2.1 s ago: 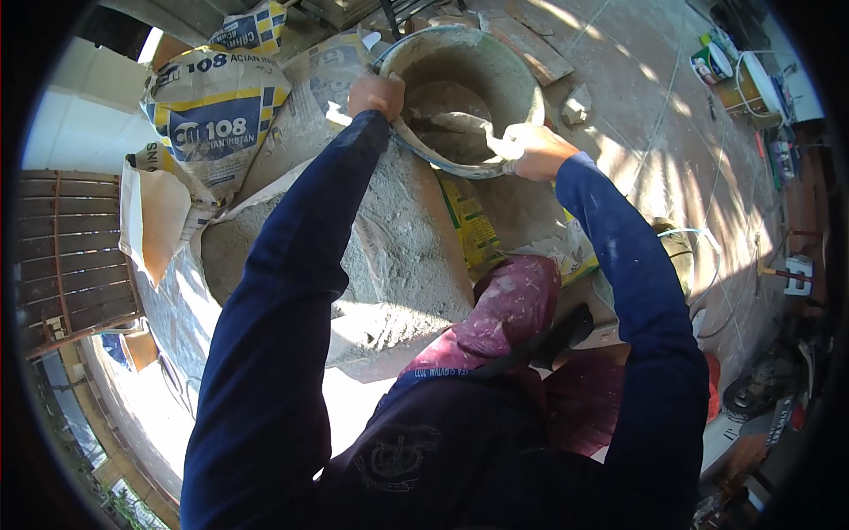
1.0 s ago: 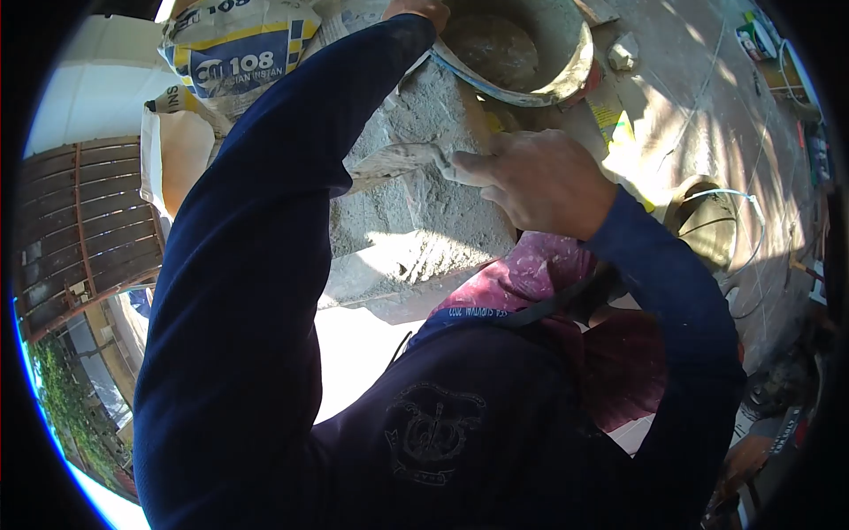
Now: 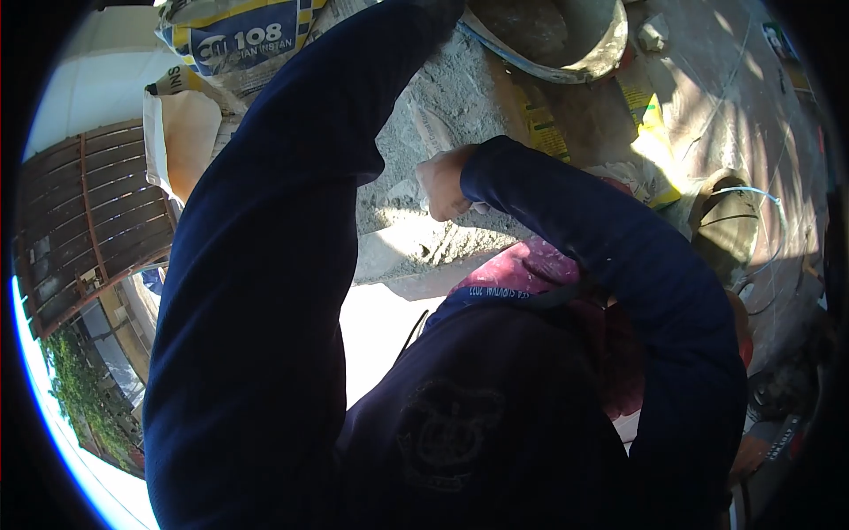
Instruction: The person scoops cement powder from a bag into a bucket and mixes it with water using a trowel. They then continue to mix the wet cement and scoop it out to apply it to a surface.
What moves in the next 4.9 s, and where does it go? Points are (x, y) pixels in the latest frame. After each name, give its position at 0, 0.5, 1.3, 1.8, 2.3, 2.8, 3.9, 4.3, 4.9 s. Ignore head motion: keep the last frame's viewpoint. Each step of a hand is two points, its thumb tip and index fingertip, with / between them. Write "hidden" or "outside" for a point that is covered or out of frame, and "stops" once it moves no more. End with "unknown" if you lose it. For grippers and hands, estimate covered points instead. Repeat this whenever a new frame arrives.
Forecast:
metal trowel with wooden handle: (409, 193) (395, 204) (592, 56) outside (558, 13) outside (542, 20) (580, 2) outside
cement-crusted mixing bucket with blue rim: (541, 24) (540, 22) outside stops
right hand: (444, 210)/(452, 200) (427, 203)/(434, 199) (674, 108)/(650, 87) (614, 28)/(607, 21) (585, 37)/(585, 36) (556, 16)/(553, 11) (560, 33)/(561, 37) (585, 19)/(590, 23) (570, 0)/outside

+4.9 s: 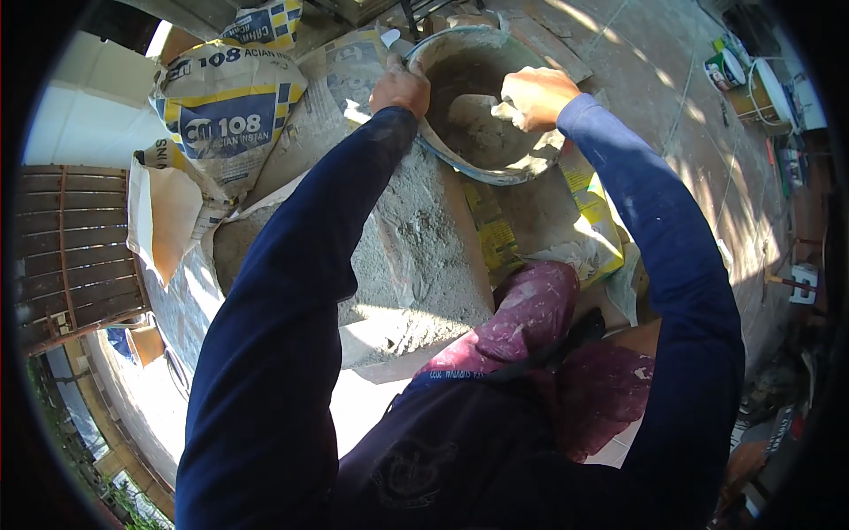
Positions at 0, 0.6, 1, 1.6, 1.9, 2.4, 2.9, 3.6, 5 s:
metal trowel with wooden handle: (486, 111) (489, 137) (484, 71) (502, 125) (494, 102) (495, 120) (484, 102) (487, 117) (509, 108)
right hand: (513, 112)/(519, 105) (531, 139)/(524, 134) (513, 81)/(512, 82) (514, 99)/(515, 109) (491, 77)/(495, 81) (520, 88)/(515, 98) (498, 86)/(499, 93) (482, 107)/(483, 114) (525, 87)/(522, 89)

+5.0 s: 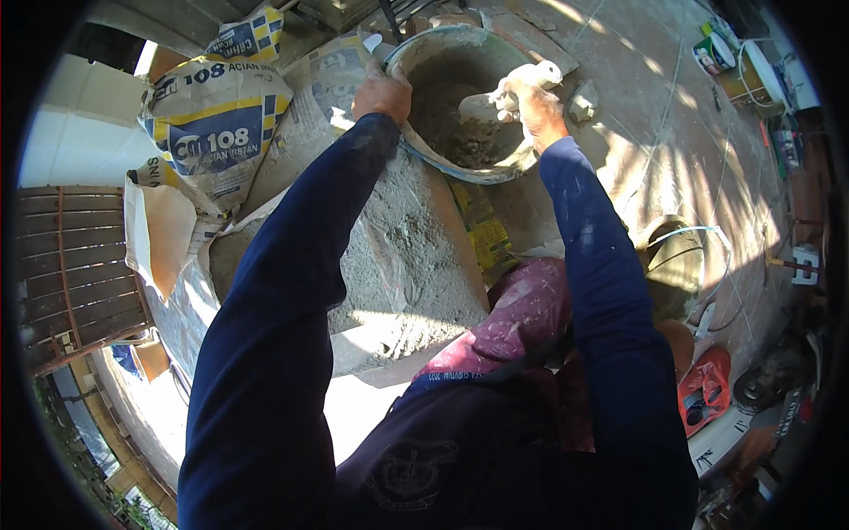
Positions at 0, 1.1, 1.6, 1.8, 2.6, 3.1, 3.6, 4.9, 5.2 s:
metal trowel with wooden handle: (490, 106) (503, 91) (484, 71) (470, 117) (505, 96) (516, 115) (481, 125) (532, 166) (552, 187)
right hand: (505, 83)/(502, 86) (521, 76)/(521, 77) (509, 53)/(503, 55) (487, 97)/(485, 101) (529, 71)/(525, 74) (535, 95)/(538, 92) (492, 109)/(494, 111) (563, 224)/(569, 206) (570, 239)/(578, 216)

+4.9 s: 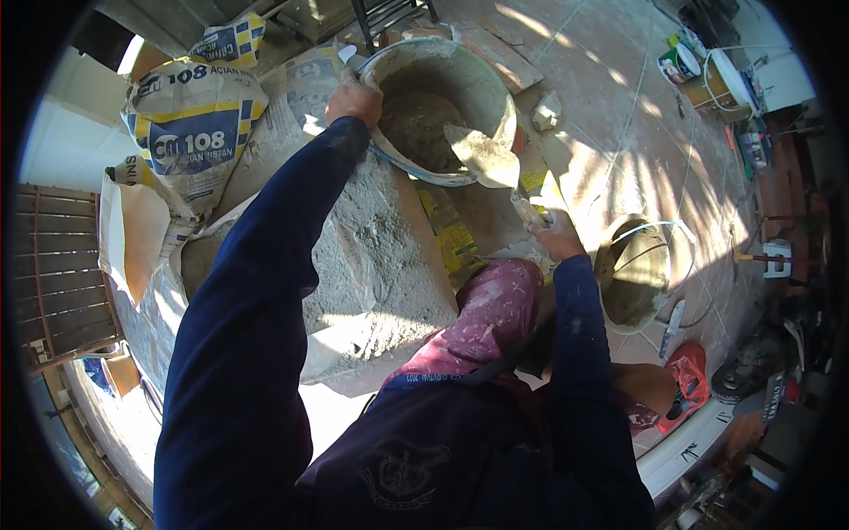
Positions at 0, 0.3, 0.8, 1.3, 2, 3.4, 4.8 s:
metal trowel with wooden handle: (496, 170) (516, 189) (503, 152) (557, 181) (544, 217) (503, 143) (382, 272)
right hand: (527, 224)/(533, 207) (535, 237)/(542, 216) (530, 178)/(509, 194) (567, 233)/(563, 230) (550, 259)/(558, 239) (500, 202)/(515, 183) (428, 329)/(422, 290)

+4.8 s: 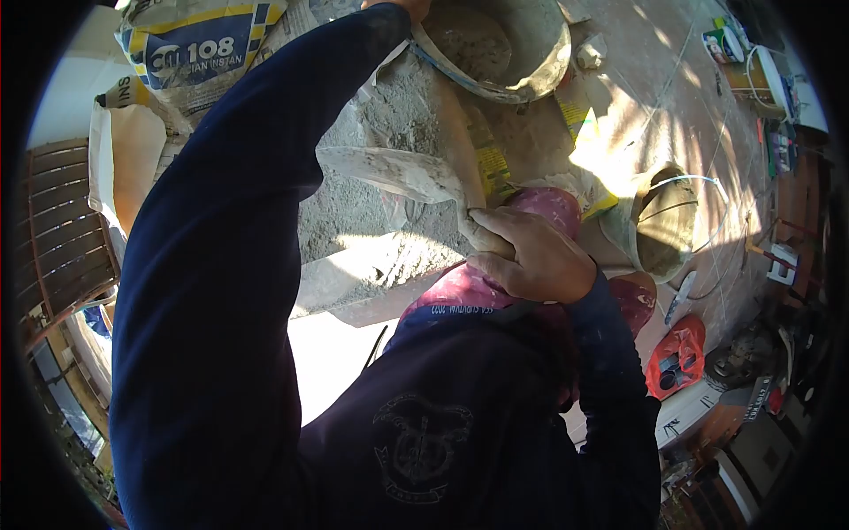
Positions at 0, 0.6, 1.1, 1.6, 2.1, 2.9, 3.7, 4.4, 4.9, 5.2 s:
metal trowel with wooden handle: (427, 183) (386, 210) (360, 228) (378, 206) (522, 38) (502, 24) outside (498, 19) (580, 29) (508, 35)
cement-crusted mixing bucket with blue rim: (491, 37) (489, 41) (488, 45) (488, 26) (486, 20) stops

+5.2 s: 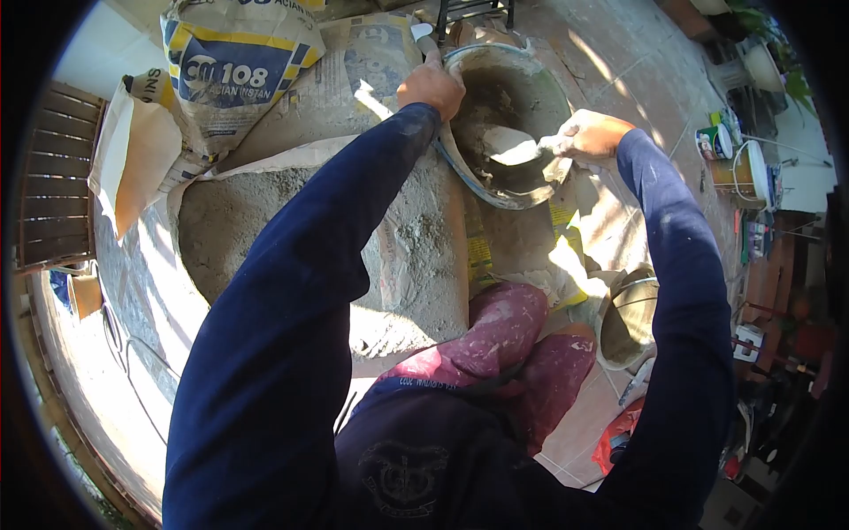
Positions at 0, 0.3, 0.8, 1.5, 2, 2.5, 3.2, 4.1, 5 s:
metal trowel with wooden handle: (523, 147) (526, 111) (491, 149) (523, 129) (528, 132) (523, 116) (493, 150) (515, 173) (485, 132)
right hand: (560, 151)/(565, 153) (544, 134)/(545, 133) (518, 153)/(521, 161) (549, 152)/(546, 150) (555, 144)/(557, 146) (554, 129)/(556, 129) (526, 147)/(524, 158) (537, 164)/(542, 166) (520, 144)/(516, 141)

